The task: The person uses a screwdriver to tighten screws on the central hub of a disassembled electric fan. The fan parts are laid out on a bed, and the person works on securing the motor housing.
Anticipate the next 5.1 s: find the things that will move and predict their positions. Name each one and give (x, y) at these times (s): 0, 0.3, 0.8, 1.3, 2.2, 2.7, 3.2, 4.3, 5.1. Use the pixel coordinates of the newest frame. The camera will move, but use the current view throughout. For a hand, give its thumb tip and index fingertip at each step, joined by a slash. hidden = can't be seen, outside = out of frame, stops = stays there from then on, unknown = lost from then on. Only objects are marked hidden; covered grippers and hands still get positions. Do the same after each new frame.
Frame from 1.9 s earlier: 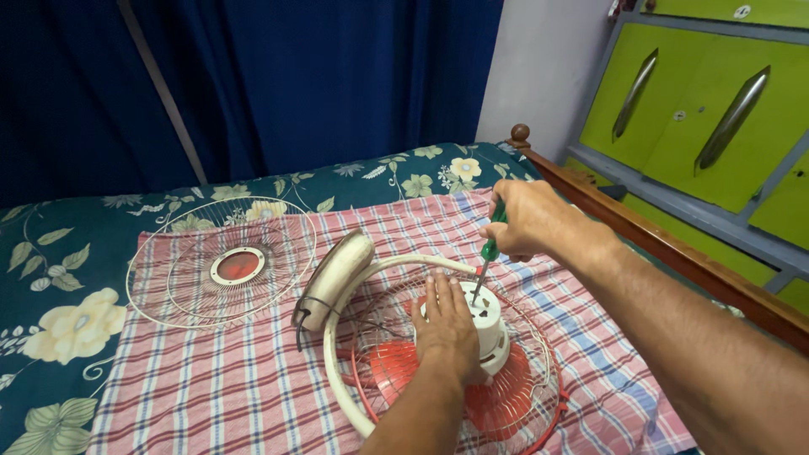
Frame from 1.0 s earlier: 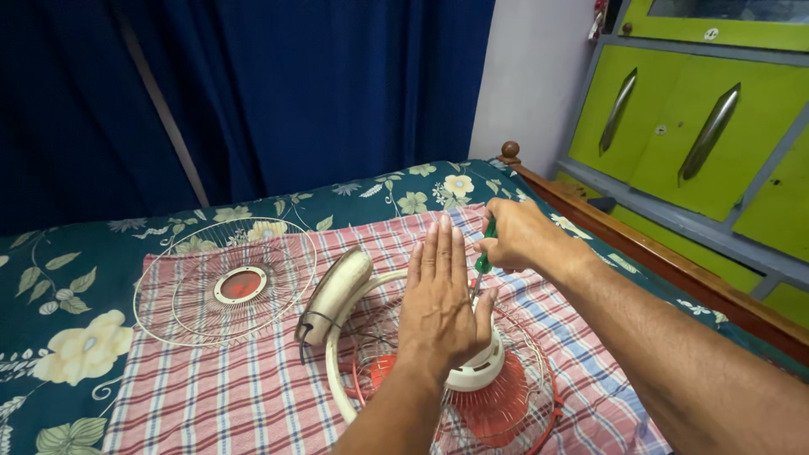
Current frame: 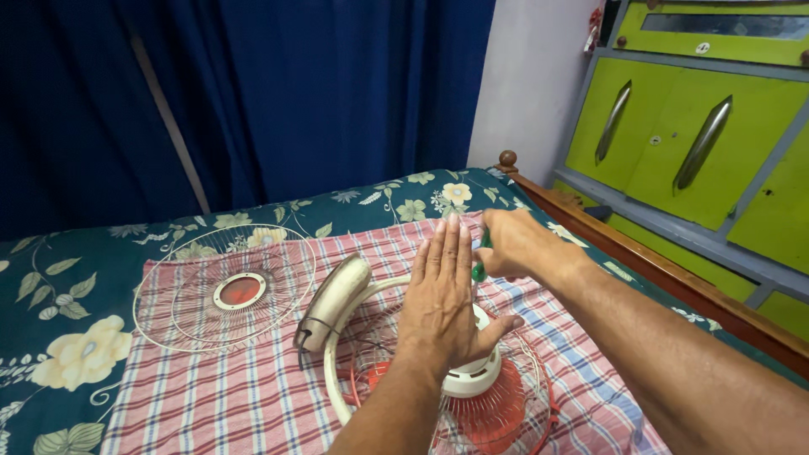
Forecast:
left hand: (516, 319)/(460, 230) (515, 317)/(457, 232) (511, 320)/(457, 235) (512, 322)/(455, 238) (508, 326)/(450, 245) (505, 326)/(450, 247) (501, 330)/(453, 252) (465, 311)/(470, 313) (466, 311)/(471, 308)
right hand: (474, 255)/(488, 227) (472, 255)/(493, 240) (473, 249)/(487, 224) (473, 251)/(490, 230) (471, 244)/(494, 239) (471, 253)/(487, 244) (463, 251)/(474, 242) (478, 194)/(474, 231) (478, 204)/(470, 229)

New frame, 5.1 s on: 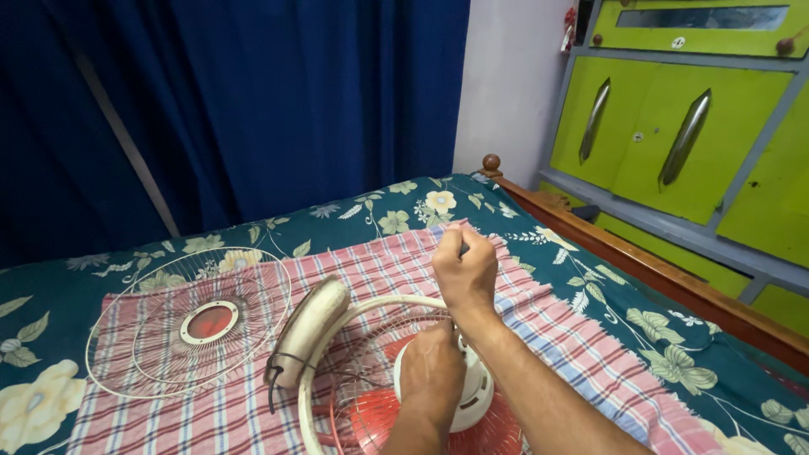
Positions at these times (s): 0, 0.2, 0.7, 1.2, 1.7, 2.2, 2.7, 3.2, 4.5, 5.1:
left hand: (448, 340)/(454, 337) (479, 351)/(438, 312) (498, 383)/(436, 318) (459, 323)/(452, 314) (455, 327)/(455, 329) (454, 324)/(454, 326) (451, 325)/(452, 326) (454, 327)/(452, 328) (464, 346)/(452, 329) (468, 360)/(450, 324)
right hand: (453, 228)/(446, 255) (453, 230)/(445, 262) (449, 227)/(445, 252) (447, 238)/(444, 252) (444, 227)/(457, 231) (436, 238)/(438, 238) (431, 274)/(438, 257) (437, 274)/(456, 265) (446, 276)/(459, 257) (449, 281)/(461, 255)

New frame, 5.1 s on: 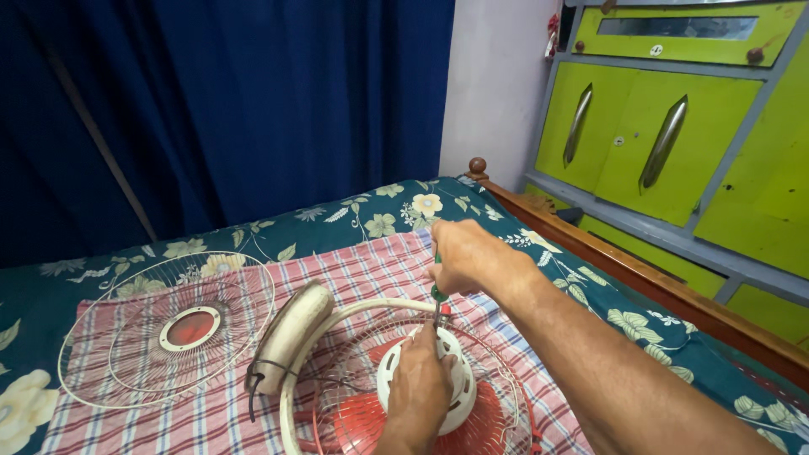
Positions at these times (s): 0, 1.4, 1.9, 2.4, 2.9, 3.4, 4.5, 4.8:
left hand: (451, 358)/(433, 323) (451, 356)/(430, 319) (451, 357)/(429, 321) (453, 357)/(429, 317) (457, 359)/(429, 319) (484, 406)/(418, 318) (485, 435)/(413, 322) (477, 443)/(413, 321)

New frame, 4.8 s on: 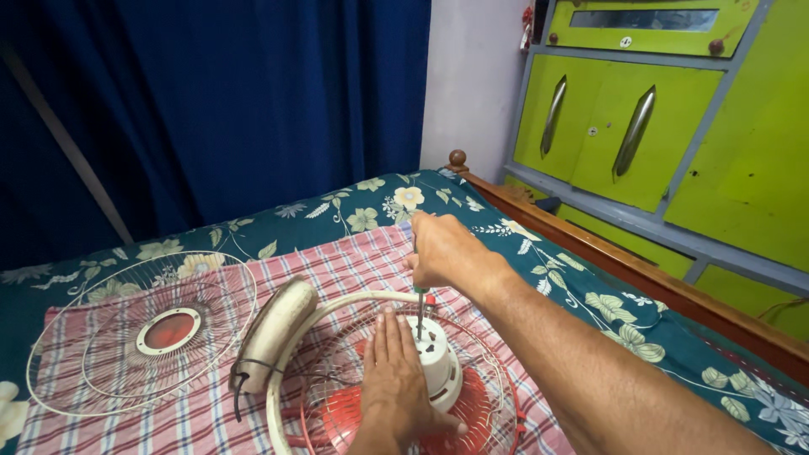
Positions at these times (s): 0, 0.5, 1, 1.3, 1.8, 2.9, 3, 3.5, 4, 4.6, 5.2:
left hand: (461, 434)/(395, 316) (456, 439)/(403, 318) (451, 443)/(394, 319) (453, 442)/(395, 316) (452, 440)/(395, 319) (450, 440)/(395, 319) (452, 440)/(396, 319) (451, 438)/(395, 319) (450, 438)/(394, 319) (449, 433)/(396, 318) (445, 423)/(405, 317)
right hand: (410, 268)/(423, 242) (413, 263)/(435, 252) (410, 269)/(432, 268) (411, 267)/(431, 264) (415, 272)/(437, 260) (409, 274)/(420, 248) (411, 272)/(425, 251) (410, 267)/(433, 264) (412, 265)/(437, 260) (407, 265)/(423, 248) (423, 260)/(432, 249)

